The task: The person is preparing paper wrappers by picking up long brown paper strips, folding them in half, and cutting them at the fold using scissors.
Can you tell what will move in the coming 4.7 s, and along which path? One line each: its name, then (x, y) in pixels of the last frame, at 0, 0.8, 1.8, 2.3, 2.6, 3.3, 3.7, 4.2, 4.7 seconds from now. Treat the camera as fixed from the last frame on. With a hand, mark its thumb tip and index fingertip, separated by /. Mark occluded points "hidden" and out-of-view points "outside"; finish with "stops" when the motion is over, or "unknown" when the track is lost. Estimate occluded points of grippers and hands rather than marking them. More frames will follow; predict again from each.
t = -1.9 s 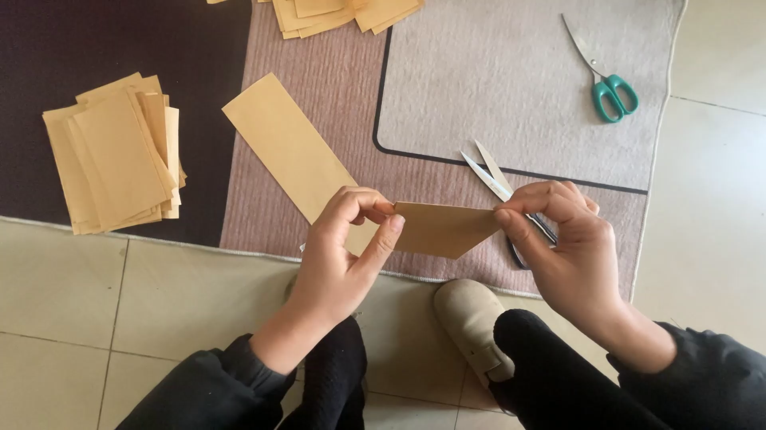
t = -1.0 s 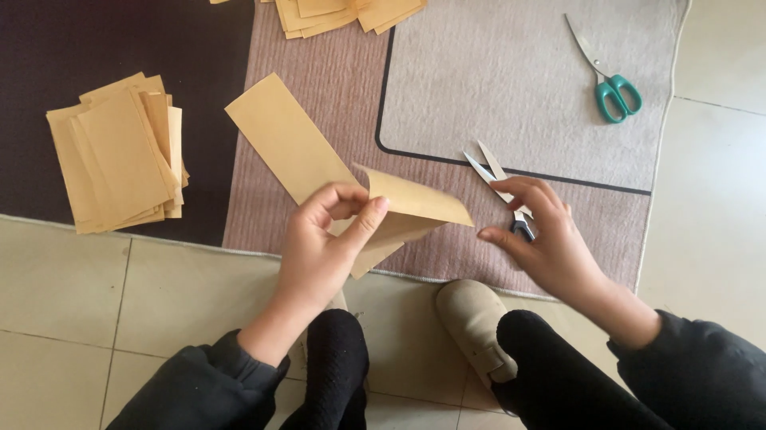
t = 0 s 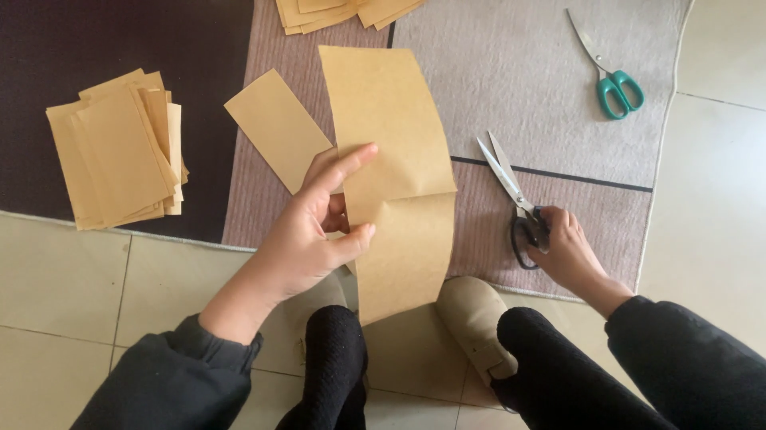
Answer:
brown paper strip: (395, 191) (407, 226) (422, 257) (423, 260) (423, 260) (423, 258) (422, 255) (424, 255) (428, 250)
black-handled scissors: (521, 205) (570, 306) (525, 299) (524, 297) (523, 298) (519, 296) (516, 295) (514, 293) (509, 294)
left hand: (369, 235)/(376, 149) (376, 266)/(404, 189) (386, 292)/(421, 219) (387, 292)/(423, 219) (386, 292)/(422, 219) (387, 292)/(422, 216) (387, 291)/(420, 215) (387, 292)/(422, 216) (393, 295)/(428, 219)
right hand: (524, 253)/(546, 215) (613, 342)/(550, 322) (566, 330)/(514, 321) (567, 329)/(511, 319) (565, 330)/(511, 320) (552, 332)/(511, 317) (536, 327)/(510, 316) stops

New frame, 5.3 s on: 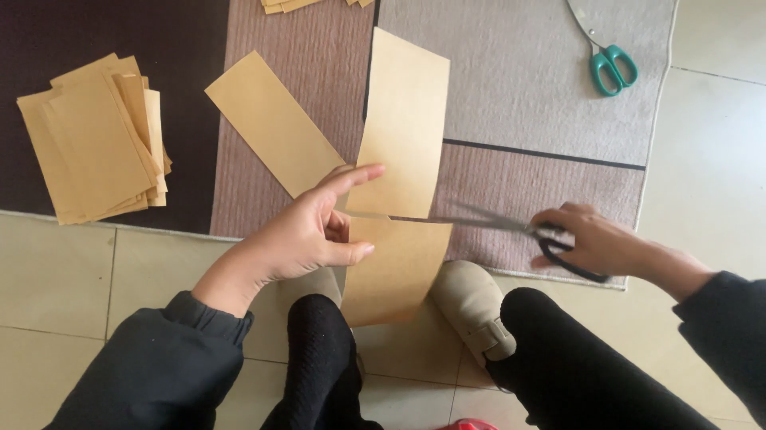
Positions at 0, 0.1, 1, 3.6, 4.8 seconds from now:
brown paper strip: (399, 197) (400, 194) (468, 188) hidden hidden
brown paper strip: (281, 134) (281, 134) (281, 134) (303, 161) (531, 21)
black-handled scissors: (533, 231) (540, 213) (581, 228) stops
left hand: (370, 251)/(387, 171) (373, 251)/(388, 170) (418, 257)/(428, 210) (313, 177)/(273, 180) (408, 118)/(391, 104)
right hand: (534, 265)/(533, 237) (556, 233)/(543, 201) (493, 170)/(489, 161) (608, 397)/(586, 401) (631, 149)/(511, 153)

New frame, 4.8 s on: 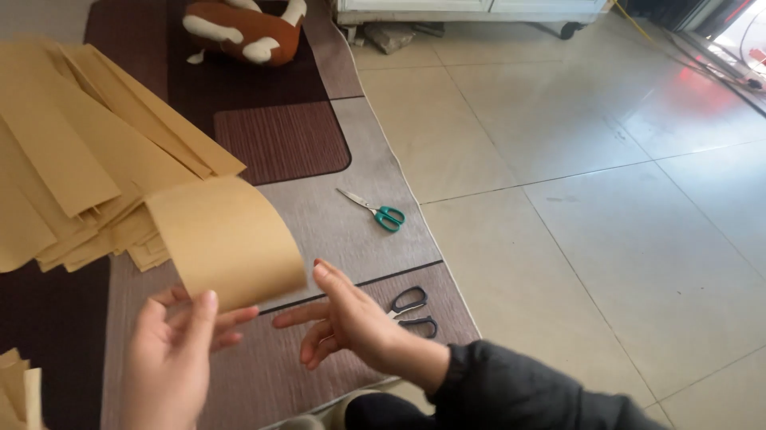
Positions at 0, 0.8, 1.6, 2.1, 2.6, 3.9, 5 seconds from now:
brown paper strip: (227, 241) (268, 278) (309, 304) (292, 317) (290, 313) (288, 320) (292, 314)
left hand: (209, 294)/(203, 292) (187, 311)/(184, 307) (260, 338)/(252, 306) (248, 338)/(244, 346) (227, 334)/(228, 327) (202, 341)/(219, 328) (218, 329)/(232, 323)
right hand: (318, 264)/(296, 289) (352, 209)/(319, 236) (360, 261)/(372, 270) (354, 279)/(355, 279) (359, 277)/(358, 280) stops

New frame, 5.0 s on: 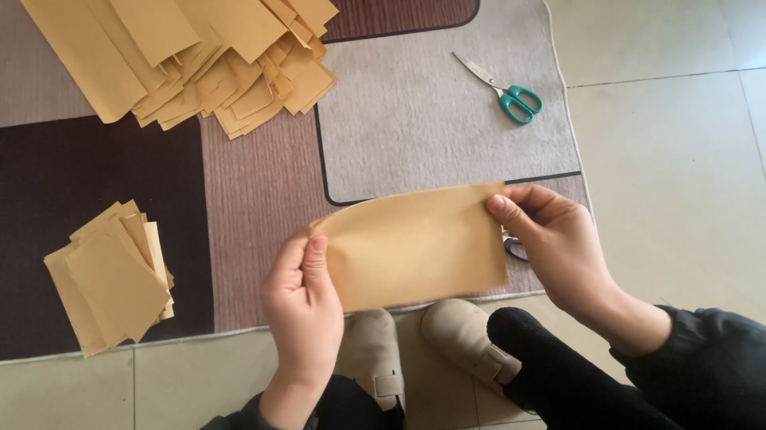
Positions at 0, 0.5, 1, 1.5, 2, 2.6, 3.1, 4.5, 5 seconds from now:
brown paper strip: (409, 248) (401, 268) (407, 264) (410, 256) (399, 256) (339, 266) (317, 252) (311, 252) (324, 258)
black-handled scissors: (512, 244) (512, 244) (512, 244) (512, 244) (512, 244) (493, 231) (456, 227) (438, 298) (436, 304)
left hand: (313, 243)/(328, 234) (420, 274)/(415, 273) (398, 274)/(395, 300) (350, 258)/(345, 265) (355, 256)/(361, 246) (296, 234)/(307, 219) (270, 232)/(282, 220) (266, 230)/(277, 216) (282, 231)/(295, 220)
right hand: (495, 200)/(492, 199) (430, 262)/(425, 265) (461, 250)/(459, 246) (476, 234)/(475, 240) (480, 226)/(457, 230) (520, 253)/(511, 217) (478, 272)/(462, 234) (476, 325)/(432, 331) (472, 330)/(429, 337)

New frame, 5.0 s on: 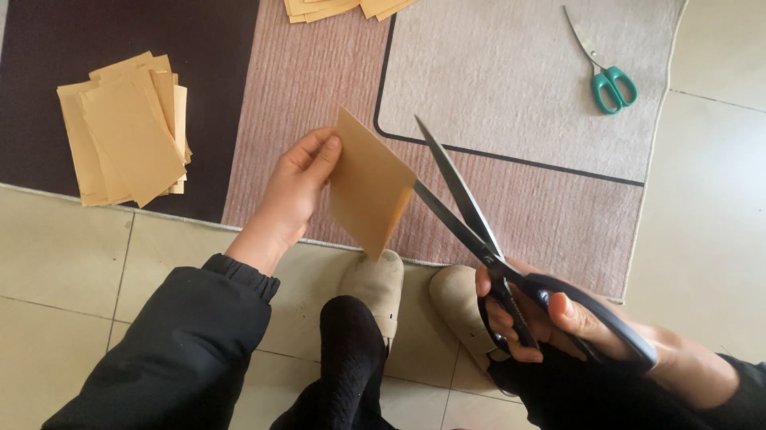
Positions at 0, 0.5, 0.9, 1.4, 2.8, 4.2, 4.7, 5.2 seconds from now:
brown paper strip: (369, 185) (401, 199) (407, 206) (412, 220) (403, 207) (414, 197) (410, 195) (410, 192)
black-handled scissors: (500, 268) (490, 273) (489, 273) (487, 278) (476, 278) stops
left hand: (336, 142)/(350, 136) (377, 170)/(387, 155) (374, 151)/(367, 168) (387, 162)/(363, 187) (380, 177)/(394, 167) (385, 214)/(405, 167) (385, 213)/(404, 167) (380, 212)/(401, 162)
right hand: (560, 306)/(476, 298) (544, 324)/(468, 308) (536, 326)/(466, 304) (532, 331)/(467, 307) (524, 335)/(464, 304) (523, 333)/(462, 309) (525, 327)/(467, 309) (514, 326)/(472, 309)

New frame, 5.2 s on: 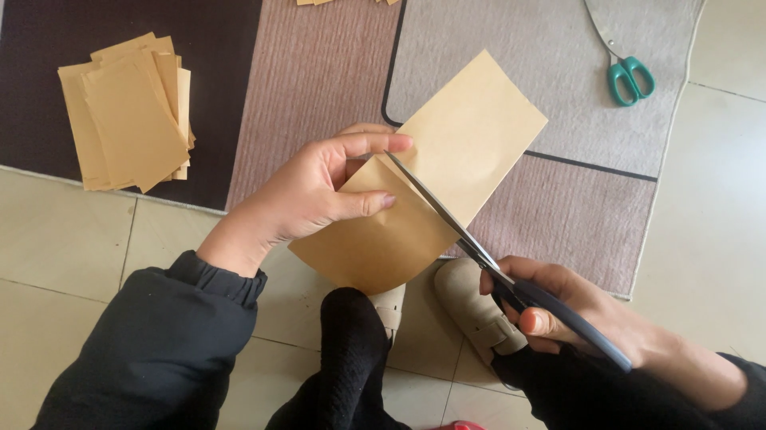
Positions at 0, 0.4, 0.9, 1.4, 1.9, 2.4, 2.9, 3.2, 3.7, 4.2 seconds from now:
brown paper strip: (421, 182) (419, 181) (410, 190) (415, 191) (413, 196) (395, 186) (451, 225) (473, 203) (458, 214) (258, 135)
black-handled scissors: (497, 275) (493, 272) (492, 268) (490, 267) (492, 269) (523, 232) (582, 212) stops
left hand: (390, 202)/(412, 150) (389, 202)/(411, 147) (389, 202)/(412, 147) (396, 208)/(419, 153) (400, 208)/(422, 153) (384, 192)/(399, 138) (444, 233)/(452, 170) (452, 207)/(429, 148) (448, 179)/(415, 136) (228, 126)/(229, 126)
right hand: (527, 322)/(481, 303) (518, 314)/(485, 304) (510, 312)/(482, 300) (508, 311)/(482, 298) (503, 307)/(485, 301) (519, 254)/(524, 224) (490, 246)/(485, 221) (505, 248)/(479, 218) (478, 237)/(468, 218) (476, 225)/(476, 202)

